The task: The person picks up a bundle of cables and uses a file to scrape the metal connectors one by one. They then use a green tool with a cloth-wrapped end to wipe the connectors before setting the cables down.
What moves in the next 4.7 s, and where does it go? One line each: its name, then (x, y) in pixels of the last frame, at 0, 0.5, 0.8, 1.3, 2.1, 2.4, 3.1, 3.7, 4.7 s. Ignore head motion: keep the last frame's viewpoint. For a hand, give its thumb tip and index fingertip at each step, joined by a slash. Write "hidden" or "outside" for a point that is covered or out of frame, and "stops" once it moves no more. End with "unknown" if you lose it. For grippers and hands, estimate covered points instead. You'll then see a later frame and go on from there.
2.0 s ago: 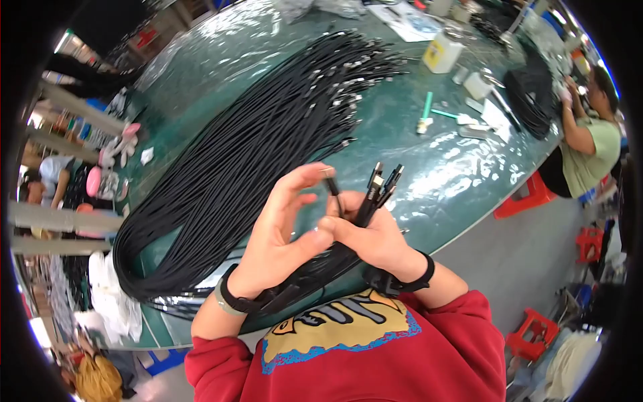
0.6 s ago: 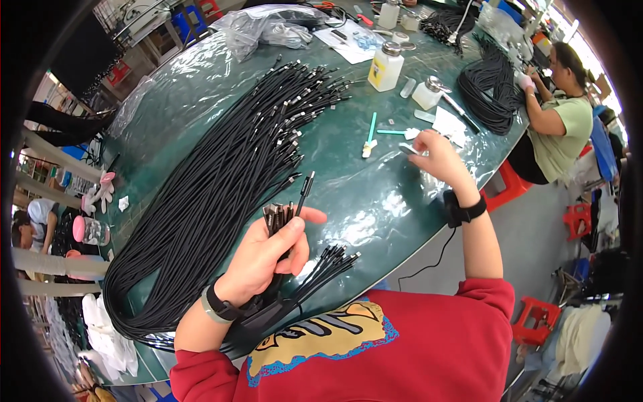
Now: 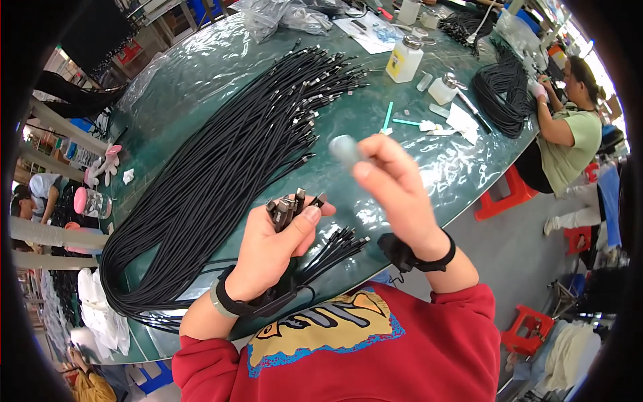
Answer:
small bundle of black cables: (281, 251) (279, 264) (274, 262) (273, 269) (266, 260) (272, 270) (271, 262) (263, 254) (266, 264)
gray-green flat file: (360, 169) (324, 204) (327, 206) (334, 202) (343, 212) (326, 213) (330, 180) (334, 224) (322, 194)
left hand: (316, 211)/(329, 217) (321, 235)/(327, 234) (316, 231)/(323, 231) (315, 238)/(320, 245) (293, 217)/(306, 232) (307, 227)/(314, 238) (304, 222)/(314, 243) (284, 215)/(288, 249) (311, 230)/(310, 232)
right hand: (346, 180)/(342, 167) (322, 211)/(309, 179) (326, 204)/(313, 177) (330, 194)/(317, 169) (341, 210)/(335, 175) (323, 217)/(315, 187) (323, 179)/(319, 153) (327, 233)/(322, 204) (318, 200)/(313, 172)

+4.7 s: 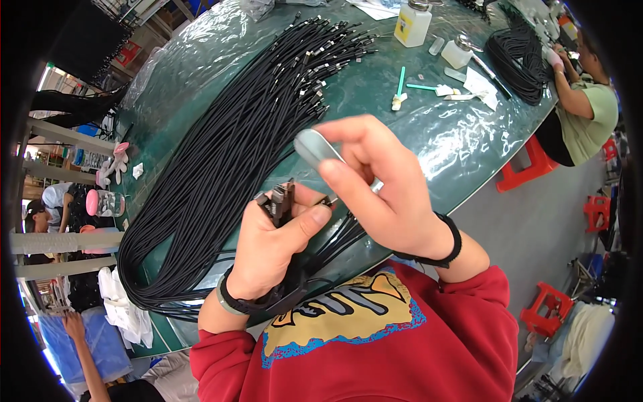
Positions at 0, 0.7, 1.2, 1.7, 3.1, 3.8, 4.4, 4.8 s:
small bundle of black cables: (275, 246) (275, 240) (268, 234) (272, 240) (266, 244) (262, 250) stops
gray-green flat file: (332, 165) (343, 191) (346, 192) (388, 153) stops
white cloth-wrapped blade tool: (462, 96) (462, 96) (462, 96) (462, 96) (393, 188) (398, 184) (389, 210) (382, 218)
left hand: (323, 206)/(322, 208) (302, 195)/(323, 213) (290, 190)/(315, 210) (295, 198)/(309, 197) (304, 203)/(324, 195) (314, 219)/(320, 199) (301, 212)/(319, 202) (299, 211)/(317, 197)
right hand: (329, 171)/(320, 140) (340, 194)/(331, 158) (348, 196)/(340, 166) (408, 121)/(408, 112) (398, 201)/(356, 183) (374, 195)/(366, 190) (356, 224)/(342, 211) (345, 232)/(336, 217)

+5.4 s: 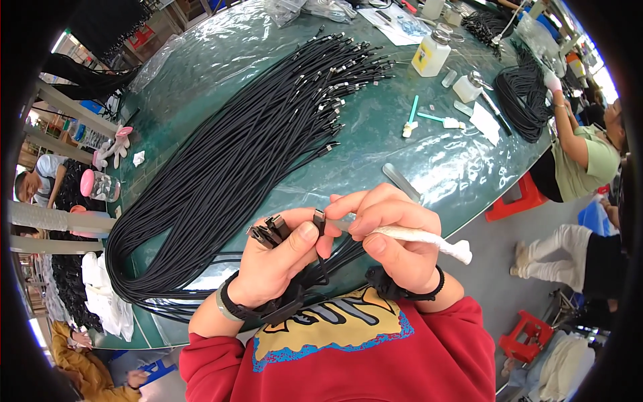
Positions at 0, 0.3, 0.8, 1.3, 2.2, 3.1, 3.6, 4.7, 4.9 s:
small bundle of black cables: (276, 261) (282, 255) (320, 230) (315, 237) (299, 257) (309, 251) (299, 261) (298, 261) (291, 249)
gray-green flat file: (401, 181) (401, 181) (401, 181) (402, 181) (369, 228) (373, 204) (371, 226) (360, 215) (371, 232)
white cloth-wrapped blade tool: (407, 234) (431, 208) (451, 184) (447, 181) (437, 174) stops
left hand: (310, 226)/(334, 227) (319, 214)/(340, 210) (349, 197)/(360, 187) (336, 205)/(354, 197) (339, 236)/(345, 234) (338, 248)/(349, 242) (342, 243)/(341, 231) (335, 240)/(335, 240) (327, 236)/(328, 233)
right hand: (371, 241)/(356, 231) (386, 199)/(383, 188) (446, 170)/(444, 159) (403, 183)/(405, 172) (360, 229)/(352, 208) (365, 192)/(357, 172) (361, 223)/(353, 203) (348, 221)/(346, 192) (357, 231)/(356, 211)

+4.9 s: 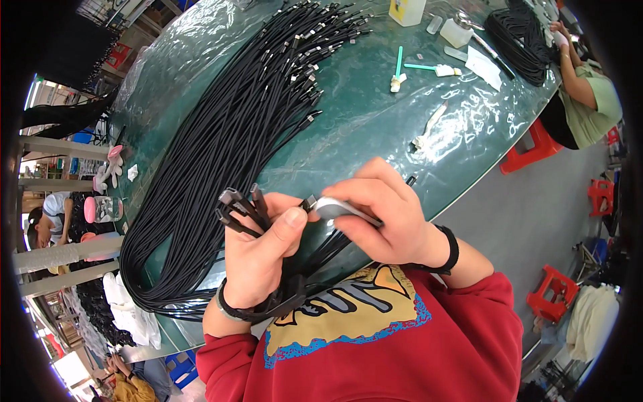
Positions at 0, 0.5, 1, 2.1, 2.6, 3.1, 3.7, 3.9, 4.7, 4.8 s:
small bundle of black cables: (266, 241) (321, 265) (280, 222) (296, 259) (305, 261) (293, 247) (300, 254) (304, 256) (296, 257) (291, 255)
gray-green flat file: (347, 211) (326, 175) (379, 179) (349, 202) (331, 185) (368, 192) (338, 165) (333, 188) (328, 193) (337, 198)
left hand: (303, 220)/(306, 215) (335, 228)/(343, 205) (289, 181)/(317, 155) (333, 224)/(343, 219) (343, 226)/(352, 222) (316, 200)/(334, 217) (332, 217)/(344, 230) (336, 217)/(348, 230) (328, 219)/(339, 234) (322, 217)/(335, 234)
right hand: (340, 209)/(329, 187) (327, 169)/(318, 153) (373, 164)/(362, 147) (337, 202)/(325, 183) (329, 174)/(317, 155) (363, 179)/(352, 157) (331, 158)/(321, 140) (330, 177)/(319, 158) (330, 193)/(318, 176) (332, 197)/(319, 181)

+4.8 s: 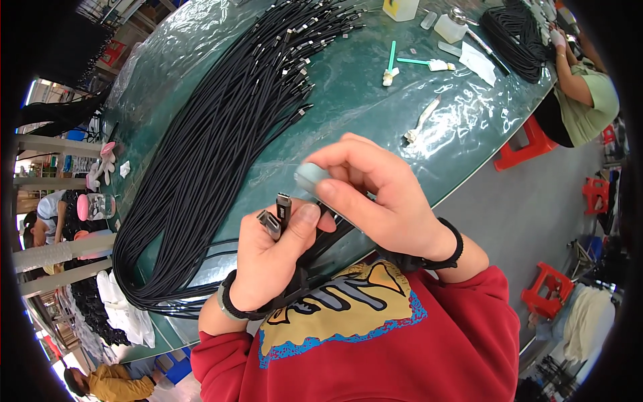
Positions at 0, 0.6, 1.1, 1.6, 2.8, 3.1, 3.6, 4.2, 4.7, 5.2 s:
small bundle of black cables: (281, 249) (276, 251) (271, 250) (264, 248) (284, 244) (284, 245) (288, 249) (292, 243) (295, 260) (297, 261)
gray-green flat file: (328, 191) (362, 214) (362, 210) (349, 197) (373, 187) (362, 197) (347, 180) (370, 182) (340, 184) (324, 164)
right hand: (322, 190)/(309, 174) (356, 206)/(340, 190) (353, 200)/(339, 183) (346, 209)/(333, 186) (367, 176)/(354, 152) (357, 193)/(346, 168) (341, 164)/(331, 148) (369, 166)/(356, 145) (332, 183)/(323, 158) (321, 161)/(312, 140)

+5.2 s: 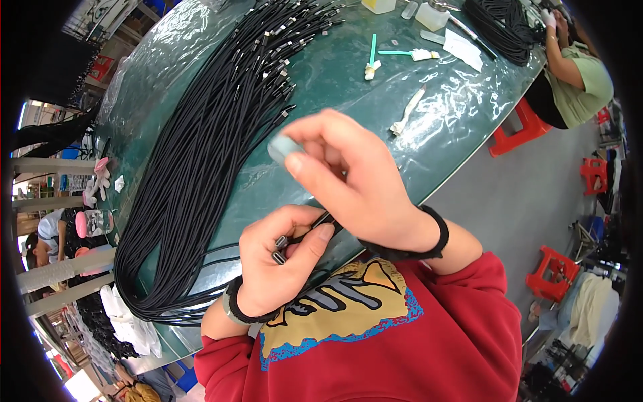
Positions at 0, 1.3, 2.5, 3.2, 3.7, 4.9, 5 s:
small bundle of black cables: (286, 263) (281, 262) (283, 266) (288, 254) (295, 258) (281, 225) (282, 231)
gray-green flat file: (303, 166) (317, 190) (305, 183) (346, 177) (324, 150) (366, 178) (362, 182)
left hand: (323, 230)/(321, 221) (314, 225)/(315, 220) (320, 234)/(322, 222) (325, 224)/(326, 212) (332, 232)/(333, 222) (285, 186)/(315, 177) (290, 190)/(322, 195)
right hand: (300, 162)/(289, 143) (316, 188)/(304, 162) (302, 181)/(294, 159) (338, 161)/(327, 146) (316, 136)/(311, 122) (359, 158)/(346, 142) (355, 167)/(343, 150)

